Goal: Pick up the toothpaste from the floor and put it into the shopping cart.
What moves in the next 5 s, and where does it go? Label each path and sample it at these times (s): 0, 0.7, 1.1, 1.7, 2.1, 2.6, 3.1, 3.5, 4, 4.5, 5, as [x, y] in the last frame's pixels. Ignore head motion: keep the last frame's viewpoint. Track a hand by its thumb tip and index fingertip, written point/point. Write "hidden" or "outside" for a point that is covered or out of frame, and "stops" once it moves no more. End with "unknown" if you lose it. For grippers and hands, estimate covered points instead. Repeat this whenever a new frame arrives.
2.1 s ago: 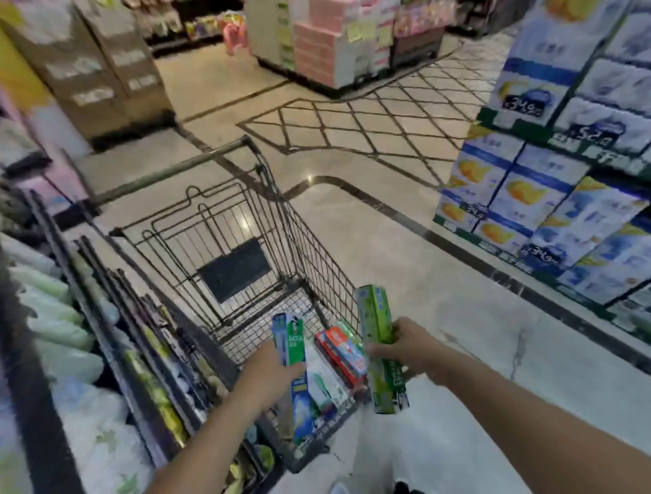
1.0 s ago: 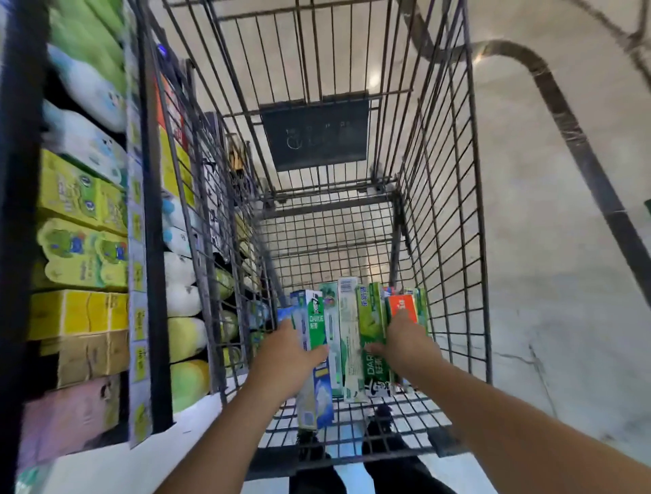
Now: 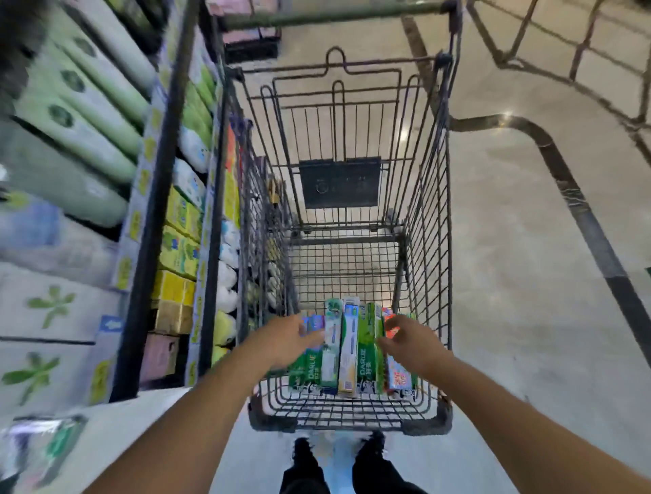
left hand: [325, 330]/[302, 342] outside outside unknown
right hand: [375, 338]/[384, 327] outside/[197, 402] outside outside outside unknown

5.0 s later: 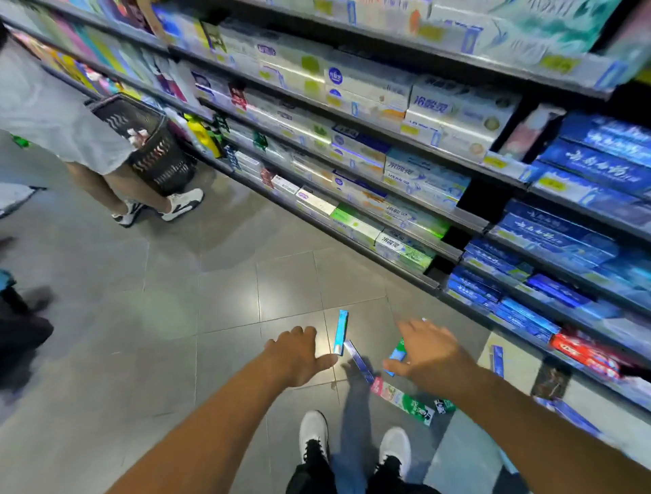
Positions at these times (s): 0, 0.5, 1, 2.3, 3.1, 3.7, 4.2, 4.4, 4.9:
blue and green Darlie toothpaste box: [341, 332] [341, 332] [341, 332] [332, 316] [404, 285] outside hidden hidden hidden
dark blue Yunnan Baiyao toothpaste box: [359, 363] [359, 363] [353, 354] [379, 347] [515, 355] outside hidden hidden hidden
left hand: [337, 355]/[310, 337] [341, 342]/[327, 331] [334, 336]/[324, 324] [335, 327]/[334, 318] [411, 302]/[410, 284] outside unknown
right hand: [381, 359]/[399, 333] [363, 362]/[375, 346] [347, 366]/[359, 357] [369, 349]/[377, 348] [496, 360]/[508, 356] outside unknown

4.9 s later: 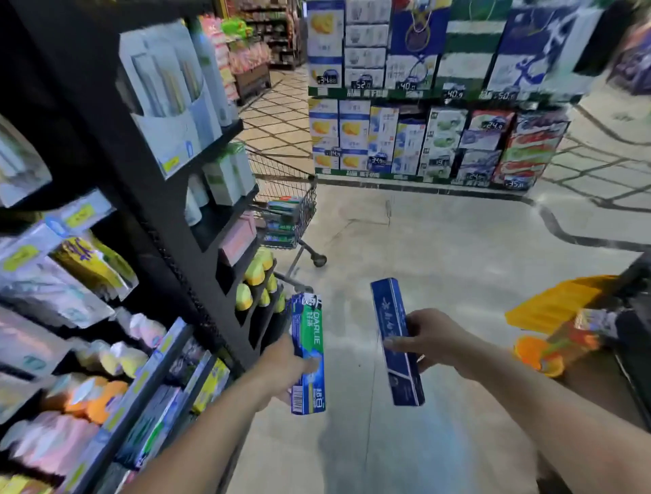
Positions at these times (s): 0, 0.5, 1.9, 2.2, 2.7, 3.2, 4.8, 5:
blue and green Darlie toothpaste box: [308, 353] [336, 243] [272, 166] [278, 193] [289, 203] [285, 205] hidden hidden
dark blue Yunnan Baiyao toothpaste box: [397, 341] [392, 226] [293, 153] [290, 176] [290, 199] [290, 199] hidden hidden
left hand: [317, 359]/[310, 350] [343, 241]/[340, 239] [278, 163]/[271, 156] [278, 180]/[270, 194] [289, 190]/[283, 205] [289, 195]/[281, 205] [312, 161]/[287, 181] [338, 182]/[323, 212]
right hand: [385, 345]/[392, 342] [384, 225]/[389, 228] [293, 154]/[295, 154] [291, 174]/[290, 174] [292, 196]/[292, 198] [296, 196]/[291, 196] [316, 144]/[286, 140] [333, 157]/[297, 157]

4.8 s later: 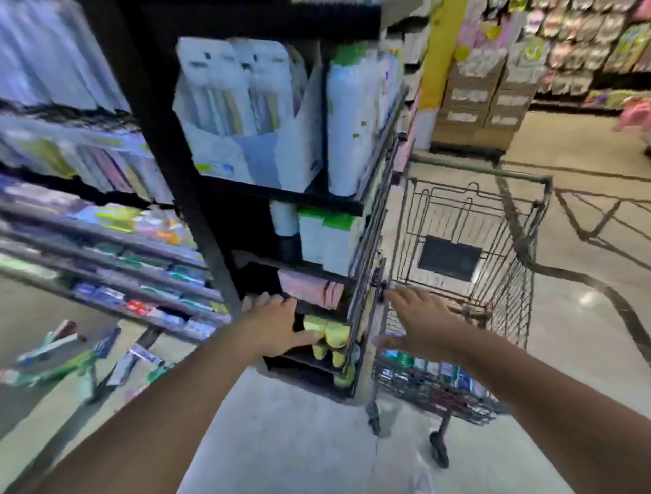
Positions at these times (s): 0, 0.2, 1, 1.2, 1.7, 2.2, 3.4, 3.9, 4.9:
left hand: [320, 334]/[291, 302] [210, 371]/[178, 348] outside outside outside outside outside outside outside
right hand: [369, 339]/[384, 284] [272, 360]/[287, 296] [34, 384]/[41, 344] outside/[1, 350] outside outside outside outside outside

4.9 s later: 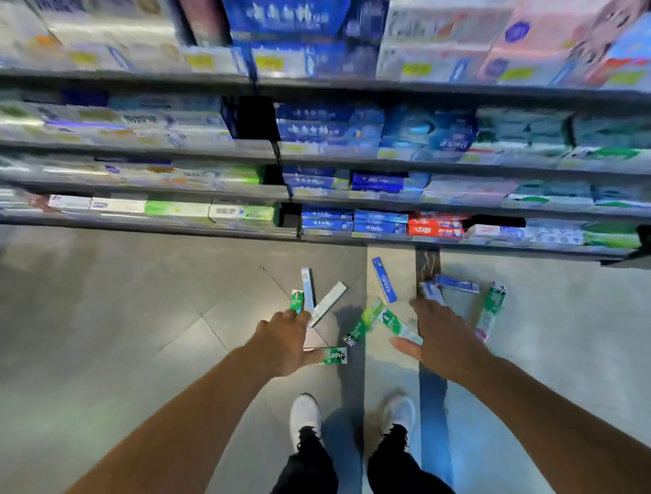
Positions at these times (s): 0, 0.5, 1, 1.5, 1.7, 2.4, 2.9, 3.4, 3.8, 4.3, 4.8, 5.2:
green and pink Darlie toothpaste box: [320, 355] [320, 355] [316, 356] [309, 330] [303, 325] [300, 303] [395, 270] hidden hidden hidden hidden hidden
lime green Darlie toothpaste box: [364, 322] [364, 322] [364, 322] [365, 320] [366, 319] [377, 302] [634, 399] hidden hidden hidden hidden hidden
left hand: [325, 354]/[307, 314] [320, 362]/[317, 335] [313, 355]/[326, 335] [315, 338]/[309, 324] [311, 331]/[302, 317] [312, 305]/[298, 293] [444, 281]/[408, 228] unknown
right hand: [391, 336]/[411, 303] [360, 339]/[374, 321] [356, 323]/[366, 306] [366, 330]/[354, 312] [363, 326]/[352, 311] [363, 296]/[377, 296] outside/[646, 383] unknown

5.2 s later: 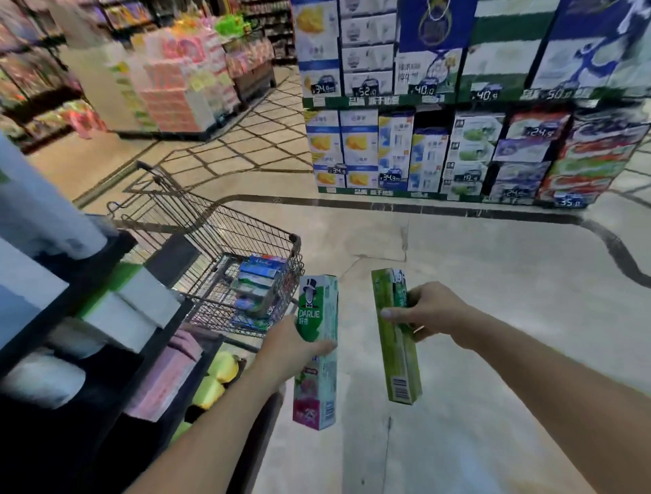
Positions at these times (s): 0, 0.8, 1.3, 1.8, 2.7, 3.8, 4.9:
green and pink Darlie toothpaste box: [315, 351] [271, 234] [219, 255] [242, 301] [247, 321] [239, 232] hidden
lime green Darlie toothpaste box: [396, 336] [305, 215] [251, 223] [261, 260] [270, 267] [260, 206] hidden
left hand: [336, 345]/[317, 330] [278, 218]/[267, 217] [219, 233]/[197, 252] [237, 283]/[219, 302] [247, 302]/[235, 317] [217, 214]/[182, 237] outside
right hand: [378, 313]/[393, 314] [284, 195]/[297, 199] [231, 211]/[248, 216] [240, 250]/[250, 246] [251, 262]/[258, 253] [226, 203]/[201, 196] outside

